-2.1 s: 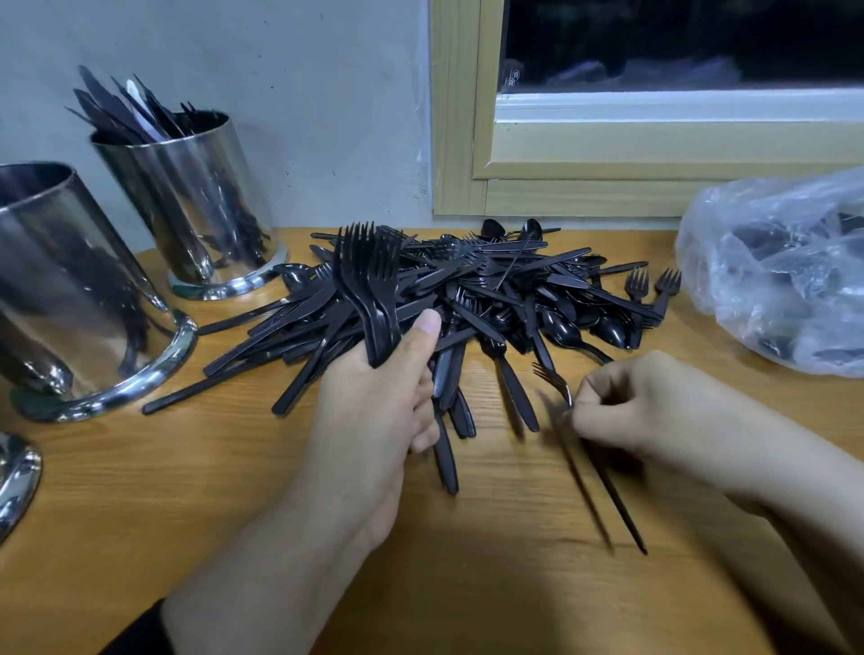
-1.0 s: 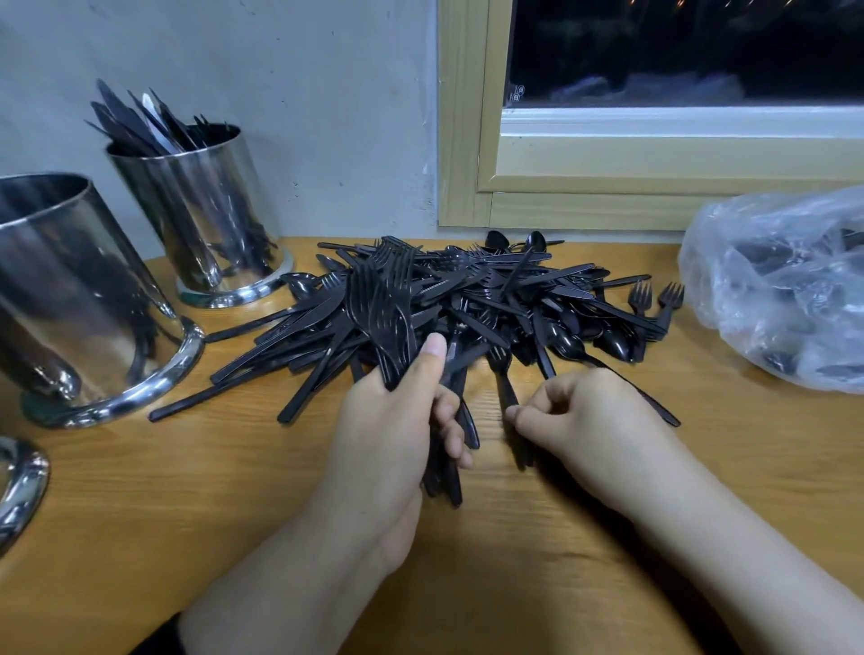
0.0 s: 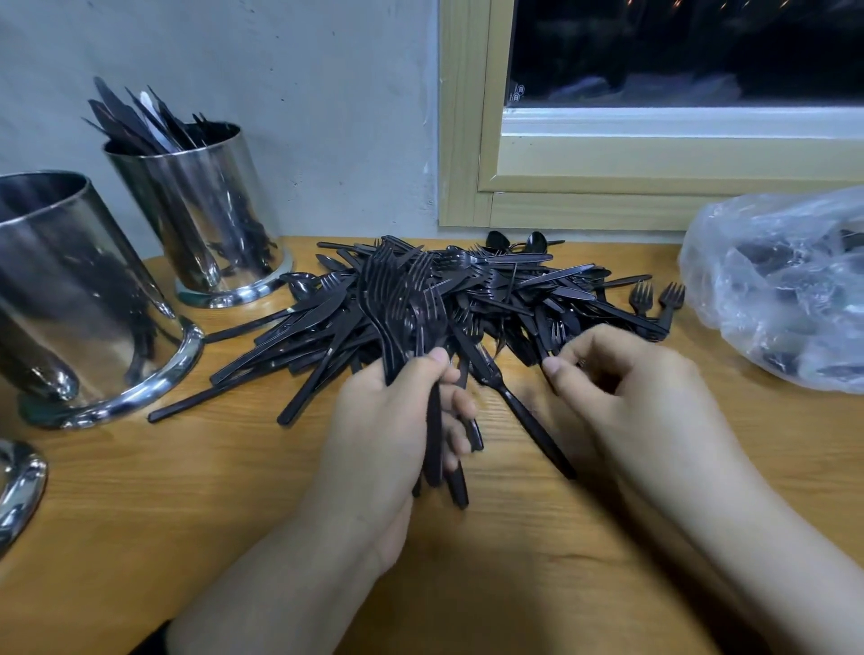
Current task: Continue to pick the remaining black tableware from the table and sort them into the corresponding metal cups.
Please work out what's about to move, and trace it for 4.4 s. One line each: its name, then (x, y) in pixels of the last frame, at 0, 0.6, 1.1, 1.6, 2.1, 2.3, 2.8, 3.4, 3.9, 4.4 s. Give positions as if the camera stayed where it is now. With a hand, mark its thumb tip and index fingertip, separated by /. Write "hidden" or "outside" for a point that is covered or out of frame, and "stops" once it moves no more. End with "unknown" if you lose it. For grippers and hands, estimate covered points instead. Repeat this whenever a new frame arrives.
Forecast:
bunch of black plastic forks: (410, 365) (406, 366) (401, 366) (430, 374) (377, 362) (385, 364) (391, 367) (440, 384) (418, 399) (450, 370)
black plastic fork: (567, 357) (572, 376) (611, 401) (479, 418) hidden hidden hidden hidden hidden hidden
black plastic fork: (516, 406) (516, 406) (516, 406) (516, 406) (539, 421) (556, 441) (547, 478) (541, 456) hidden hidden
black plastic spoon: (630, 379) (630, 379) (630, 379) (630, 379) (630, 379) (630, 379) (630, 379) (630, 379) (637, 382) (611, 340)
left hand: (441, 355)/(462, 377) (443, 345)/(448, 364) (435, 345)/(451, 366) (473, 360)/(487, 390) (406, 327)/(413, 360) (424, 333)/(407, 362) (437, 341)/(414, 379) (524, 373)/(504, 424) (491, 372)/(498, 412) (506, 349)/(486, 416)
right hand: (546, 364)/(563, 383) (559, 389)/(597, 394) (597, 387)/(619, 412) (497, 417)/(516, 437) (532, 439)/(567, 448) (557, 424)/(575, 445) (514, 437)/(569, 443) (490, 419)/(510, 441) (624, 391)/(649, 386) (600, 349)/(619, 378)

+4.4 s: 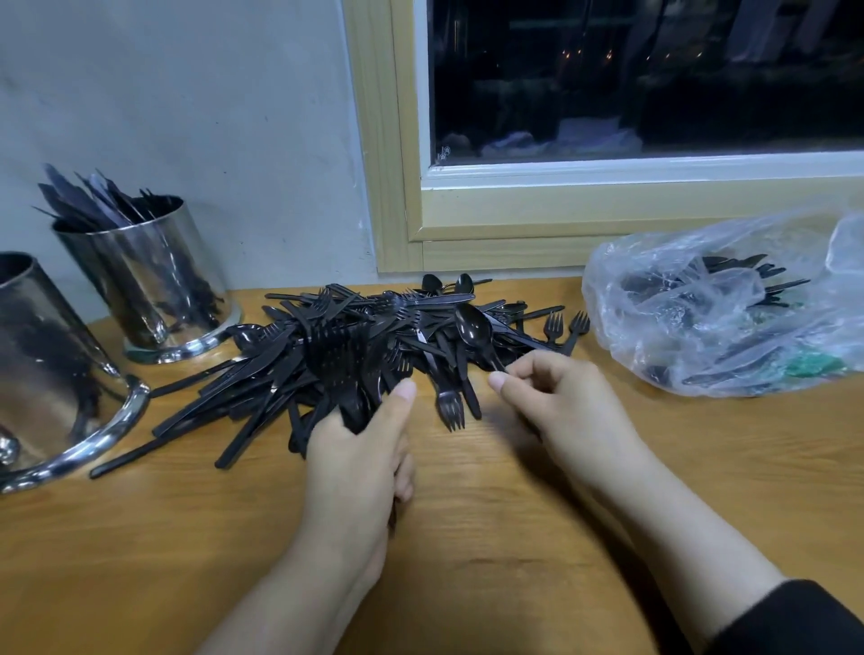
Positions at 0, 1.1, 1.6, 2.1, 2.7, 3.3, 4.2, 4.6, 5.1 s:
bunch of black plastic forks: (358, 405) (355, 391) (357, 393) (398, 403) (437, 416) (373, 395) (368, 393) (379, 393) (415, 407)
black plastic spoon: (499, 369) (399, 381) (403, 362) (451, 383) (435, 374) (419, 366) (412, 365) (426, 368) hidden
black plastic spoon: hidden hidden (512, 350) (494, 413) (490, 419) hidden hidden hidden hidden
black plastic spoon: hidden hidden hidden hidden hidden (507, 374) (520, 365) (514, 389) (475, 397)
left hand: (406, 383)/(390, 442) (393, 373)/(418, 389) (396, 377)/(413, 384) (430, 407)/(444, 418) (468, 423)/(482, 430) (404, 389)/(422, 411) (401, 384)/(421, 405) (412, 387)/(426, 386) (448, 403)/(466, 403)
right hand: (493, 376)/(510, 400) (498, 352)/(514, 350) (540, 335)/(540, 344) (534, 350)/(528, 344) (524, 343)/(523, 339) (501, 393)/(513, 369) (547, 398)/(523, 363) (530, 339)/(529, 346) (499, 354)/(515, 374)

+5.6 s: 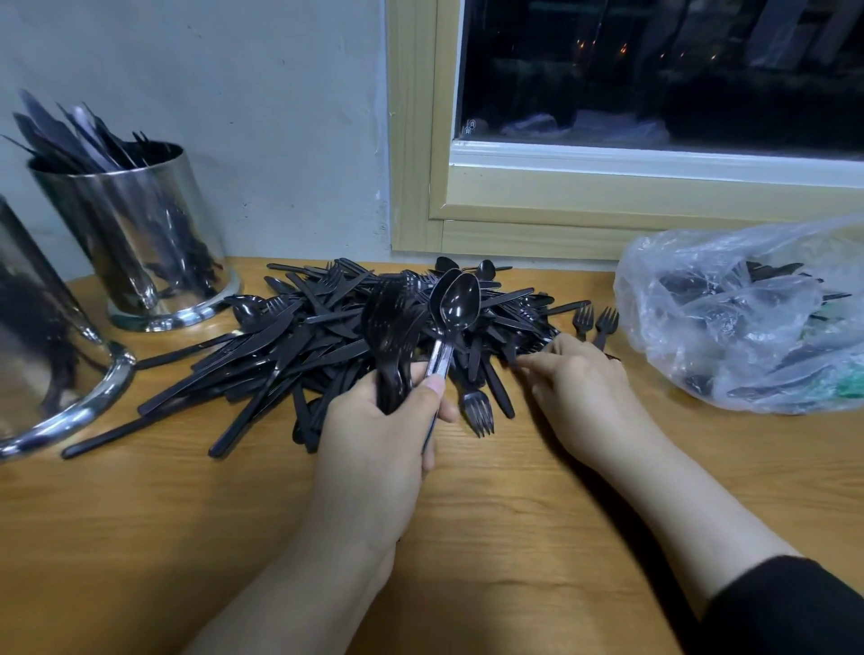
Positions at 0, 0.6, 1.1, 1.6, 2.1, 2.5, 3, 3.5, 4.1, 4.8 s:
bunch of black plastic forks: (393, 382) (396, 385) (394, 384) (391, 384) (384, 378) (383, 383) (416, 400) (412, 392) (79, 483) hidden
black plastic spoon: hidden hidden (518, 390) (522, 387) (534, 357) (517, 374) (479, 385) hidden hidden hidden
bunch of black plastic spoons: (440, 354) (445, 355) (444, 356) (442, 355) (432, 350) (434, 353) (464, 374) (469, 366) (167, 350) outside
left hand: (432, 371)/(455, 375) (434, 374)/(456, 368) (433, 373)/(460, 376) (432, 372)/(454, 361) (424, 370)/(447, 366) (425, 374)/(447, 379) (458, 391)/(470, 395) (460, 390)/(472, 405) (145, 452)/(179, 492) unknown
right hand: (524, 365)/(507, 351) (518, 355)/(507, 339) (527, 377)/(538, 368) (528, 382)/(525, 368) (553, 365)/(551, 359) (535, 342)/(518, 330) (496, 354)/(484, 343) (522, 317)/(530, 274) (90, 184)/(236, 210) outside

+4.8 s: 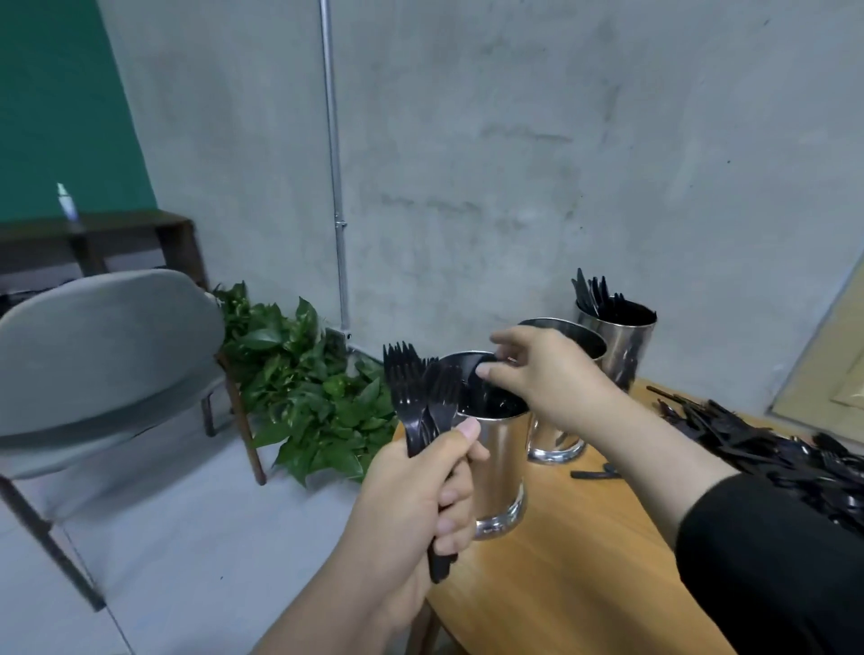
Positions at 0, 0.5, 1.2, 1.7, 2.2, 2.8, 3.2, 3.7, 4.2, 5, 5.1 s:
bunch of black plastic forks: (428, 446) (558, 473) (651, 292) (560, 343) hidden hidden hidden hidden hidden hidden hidden
pile of black plastic cutlery: (769, 459) (769, 459) (769, 459) (769, 459) (769, 459) (812, 489) (834, 500) (826, 507) stops
bunch of black plastic knives: hidden hidden hidden hidden hidden hidden hidden (806, 563) (811, 552) (831, 544) (833, 544)
left hand: (472, 425)/(484, 462) (616, 497)/(616, 542) (604, 321)/(590, 309) (531, 307)/(556, 303) (691, 479)/(683, 451) (781, 501)/(706, 448) (819, 548)/(793, 483) (795, 566)/(790, 527) (793, 541)/(792, 505) (760, 479)/(772, 448) (779, 489)/(790, 465)
right hand: (480, 362)/(488, 342) (544, 416)/(535, 406) (672, 239)/(671, 264) (568, 306)/(583, 299) (839, 548)/(832, 548) (853, 566)/(840, 511) outside (842, 587)/(824, 545) outside/(851, 546) outside outside

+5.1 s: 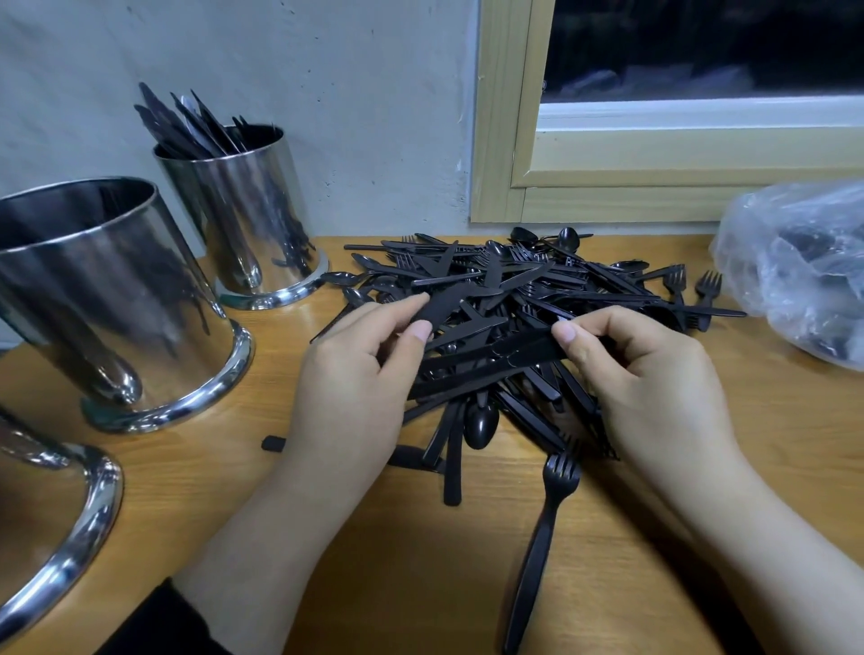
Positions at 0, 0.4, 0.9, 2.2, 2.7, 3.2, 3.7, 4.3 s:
bunch of black plastic knives: (489, 362) (502, 367) (447, 396) (320, 411) (278, 395) (362, 373) (340, 360) (379, 373)
black plastic knife: (421, 317) (458, 367) hidden hidden hidden hidden hidden hidden
left hand: (420, 321)/(430, 280) (480, 362)/(491, 369) (449, 405)/(441, 433) (321, 420)/(335, 413) (308, 402)/(301, 439) (380, 384)/(349, 396) (363, 384)/(339, 397) (397, 395)/(369, 440)
right hand: (559, 325)/(555, 350) (541, 337)/(530, 368) (491, 358)/(478, 358) (374, 437)/(391, 448) (483, 340)/(470, 360) (425, 409)/(420, 393) (441, 372)/(438, 354) (466, 336)/(449, 335)

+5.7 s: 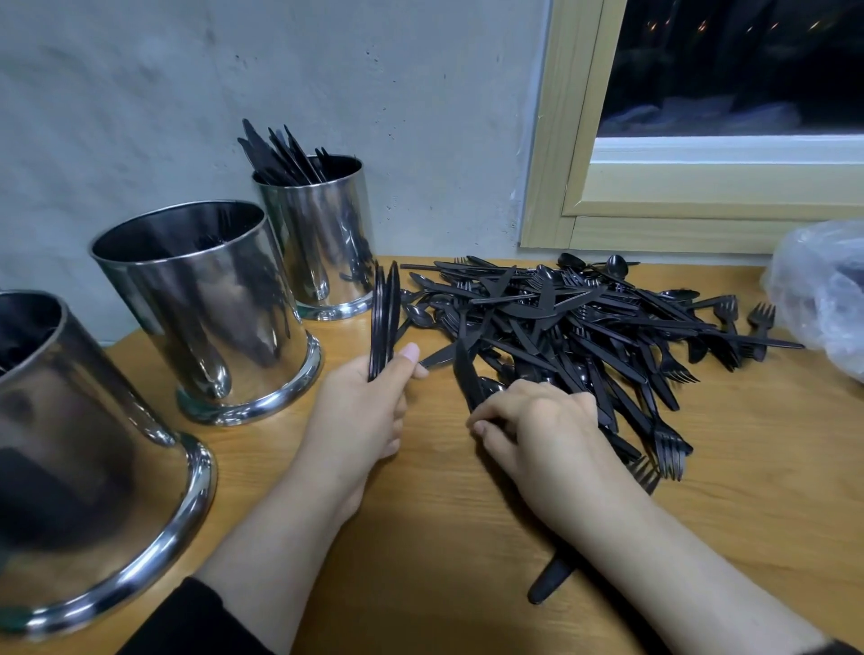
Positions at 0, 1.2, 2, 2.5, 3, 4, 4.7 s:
bunch of black plastic knives: (382, 351) (357, 344) (325, 326) (435, 376) (395, 357) (392, 367) (422, 380)
black plastic knife: (475, 398) (382, 362) hidden hidden hidden hidden hidden
black plastic knife: (445, 352) (454, 349) (437, 336) (479, 361) hidden hidden hidden
black plastic knife: hidden (513, 442) (513, 442) (513, 442) (513, 442) (525, 417) (464, 403)
left hand: (408, 348)/(421, 375) (366, 316)/(400, 349) (341, 309)/(370, 327) (476, 373)/(490, 379) (421, 350)/(426, 357) (425, 352)/(426, 391) (464, 366)/(478, 391)
right hand: (473, 414)/(467, 417) (482, 347)/(456, 332) (507, 309)/(491, 299) (519, 336)/(505, 324) (520, 360)/(534, 377) (518, 409)/(542, 425) (463, 413)/(472, 422)

